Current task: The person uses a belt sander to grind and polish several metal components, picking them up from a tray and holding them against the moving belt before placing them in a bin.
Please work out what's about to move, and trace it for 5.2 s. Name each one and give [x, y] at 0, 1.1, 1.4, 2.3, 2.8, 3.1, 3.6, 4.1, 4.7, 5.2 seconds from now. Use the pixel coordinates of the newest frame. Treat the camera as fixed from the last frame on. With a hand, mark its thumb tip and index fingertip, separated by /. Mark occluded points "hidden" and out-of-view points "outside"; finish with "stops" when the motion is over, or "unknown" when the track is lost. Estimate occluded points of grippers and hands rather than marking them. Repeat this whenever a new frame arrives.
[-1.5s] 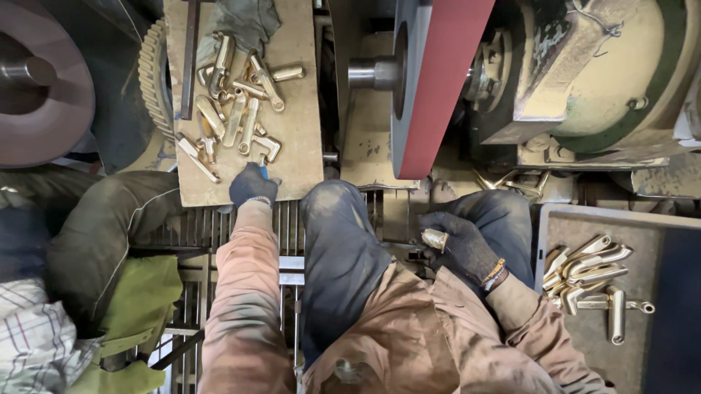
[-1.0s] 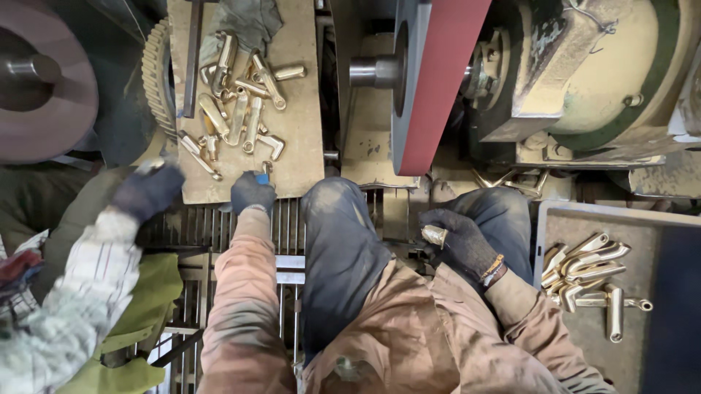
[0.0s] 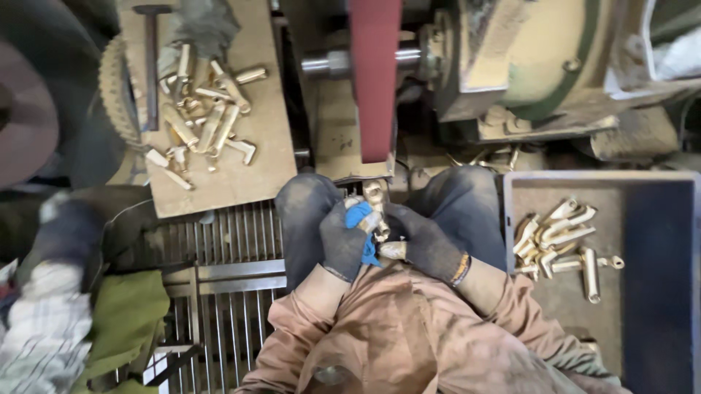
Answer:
brass lever handle: [376, 208] [392, 214] [383, 226] [383, 193] [380, 175] [374, 170] [374, 169] [380, 193] [389, 223] [391, 209]
left hand: [376, 215]/[365, 199] [328, 224]/[313, 202] [379, 232]/[384, 208] [374, 187]/[379, 178] [366, 167]/[375, 171] [361, 168]/[371, 163] [360, 163]/[370, 165] [368, 187]/[373, 181] [374, 218]/[382, 200] [374, 204]/[378, 192]
right hand: [384, 248]/[378, 212] [393, 247]/[383, 218] [387, 253]/[378, 233] [393, 215]/[373, 205] [386, 191]/[373, 181] [380, 189]/[369, 180] [381, 168]/[364, 168] [389, 217]/[373, 207] [400, 260]/[387, 237] [410, 242]/[387, 216]

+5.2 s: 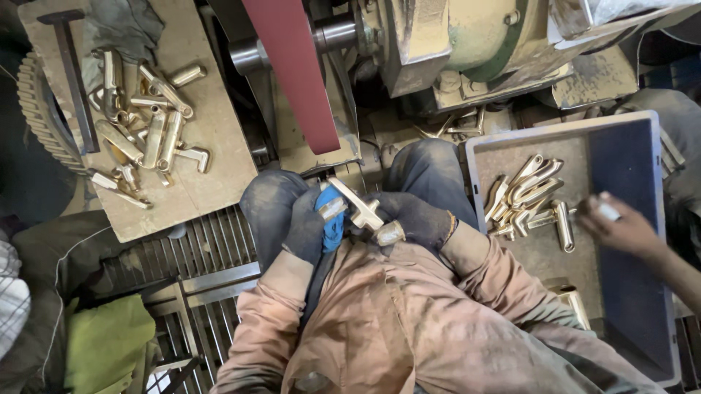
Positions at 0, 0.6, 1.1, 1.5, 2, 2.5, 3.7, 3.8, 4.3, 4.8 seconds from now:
brass lever handle: [357, 205] [346, 162] [340, 160] [350, 184] [345, 180] [340, 173] [349, 165] [348, 168] [350, 156] [350, 152]
left hand: [340, 202]/[343, 188] [332, 159]/[340, 157] [330, 158]/[339, 159] [337, 181]/[342, 176] [342, 188]/[338, 169] [339, 173]/[337, 161] [339, 166]/[340, 162] [340, 165]/[341, 160] [334, 164]/[338, 160] [332, 160]/[337, 158]
right hand: [380, 239]/[354, 213] [354, 166]/[341, 169] [347, 156]/[334, 162] [363, 207]/[349, 195] [348, 206]/[345, 186] [342, 198]/[336, 182] [353, 189]/[353, 172] [353, 189]/[351, 172] [363, 169]/[366, 144] [368, 162]/[362, 148]

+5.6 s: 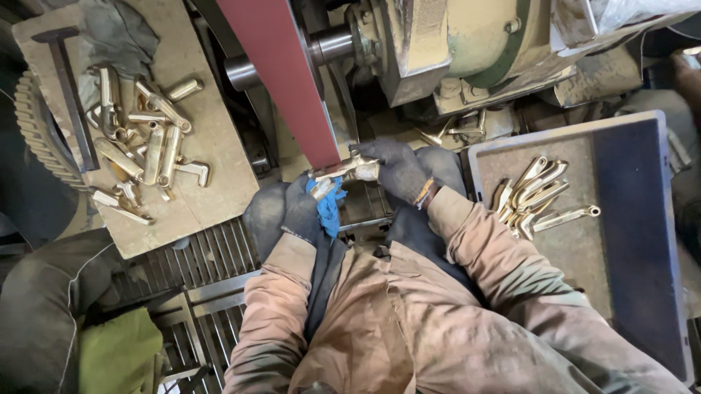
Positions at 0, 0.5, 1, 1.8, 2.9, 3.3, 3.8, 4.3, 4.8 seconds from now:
brass lever handle: [343, 167] [338, 168] [337, 169] [346, 198] [365, 194] [451, 188] [565, 190] [558, 187] hidden
left hand: [327, 178]/[331, 174] [324, 176]/[330, 174] [321, 180]/[324, 172] [325, 186]/[330, 177] [320, 193]/[334, 183] [334, 201]/[339, 192] [336, 207]/[339, 194] [337, 205]/[341, 196] [331, 208]/[335, 200]
right hand: [357, 171]/[356, 151] [354, 161]/[353, 159] [348, 171]/[347, 154] [367, 219]/[358, 193] [393, 205]/[377, 190] [470, 209]/[457, 192] [559, 217]/[560, 211] [560, 213]/[554, 205] [471, 191]/[463, 177]

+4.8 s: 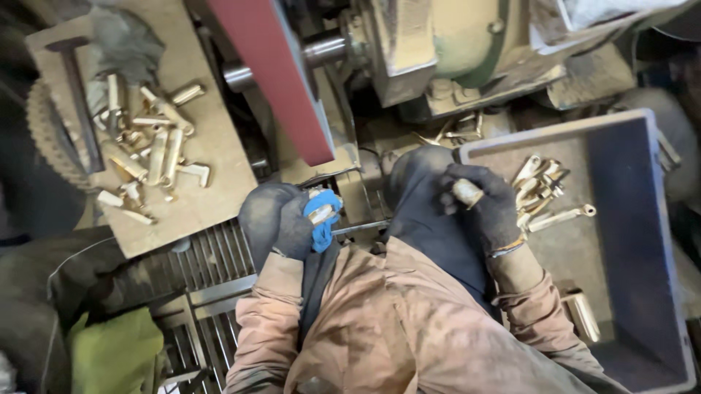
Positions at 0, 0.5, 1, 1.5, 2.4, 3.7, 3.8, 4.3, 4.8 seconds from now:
brass lever handle: [197, 171] [197, 171] [197, 171] [197, 171] [197, 171] [208, 182] [207, 182] [211, 192] [207, 190]
left hand: [326, 207]/[330, 199] [259, 211]/[269, 198] [221, 221]/[210, 204] [223, 196]/[205, 191] [224, 199]/[206, 195] [234, 199]/[220, 191] [233, 197]/[218, 188] [227, 209]/[219, 201] [234, 208]/[219, 203]
right hand: [461, 186]/[453, 173] [416, 184]/[412, 174] [415, 183]/[412, 173] [418, 183]/[414, 173] stops

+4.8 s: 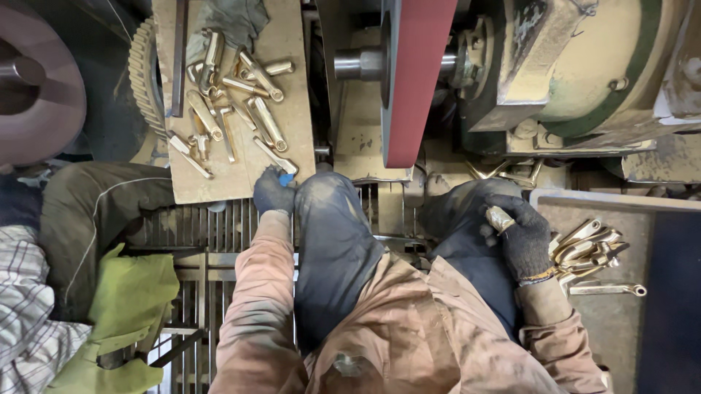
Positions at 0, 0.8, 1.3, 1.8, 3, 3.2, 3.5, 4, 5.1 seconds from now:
brass lever handle: [276, 158] [276, 156] [276, 155] [279, 167] [278, 167] [280, 167] [279, 168] [273, 198] [449, 214]
left hand: [293, 182]/[281, 173] [294, 182]/[280, 163] [291, 175]/[291, 162] [289, 185]/[289, 182] [290, 176]/[289, 175] [292, 175]/[291, 170] [293, 183]/[286, 170] [269, 201]/[272, 185] [348, 224]/[329, 201]
right hand: [493, 212]/[490, 201] [492, 211]/[489, 200] [493, 211]/[489, 200] [492, 211]/[488, 200] [492, 212]/[488, 200] [492, 211]/[489, 200] [493, 211]/[489, 200] [484, 215]/[481, 202] [463, 237]/[441, 212]

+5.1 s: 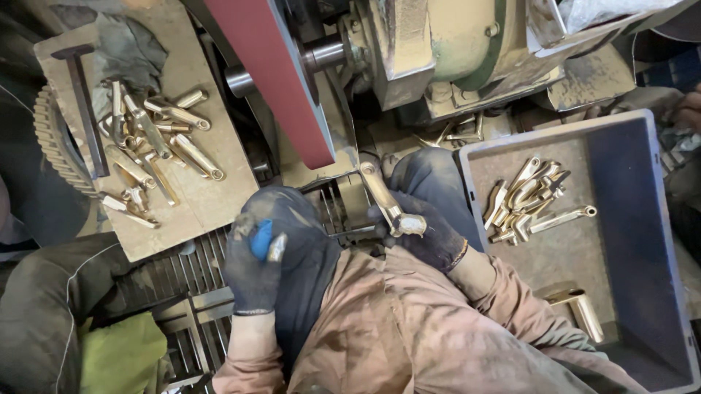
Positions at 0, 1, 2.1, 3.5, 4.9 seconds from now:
brass lever handle: [381, 197] [353, 233] [351, 231] [347, 228] [357, 226]
left hand: [288, 236]/[261, 220] [341, 222]/[346, 213] [335, 219]/[344, 212] [334, 216]/[346, 209] [328, 219]/[337, 210]
right hand: [399, 216]/[377, 196] [363, 275]/[344, 226] [380, 235]/[367, 235] [378, 238]/[370, 233] [388, 235]/[379, 231]

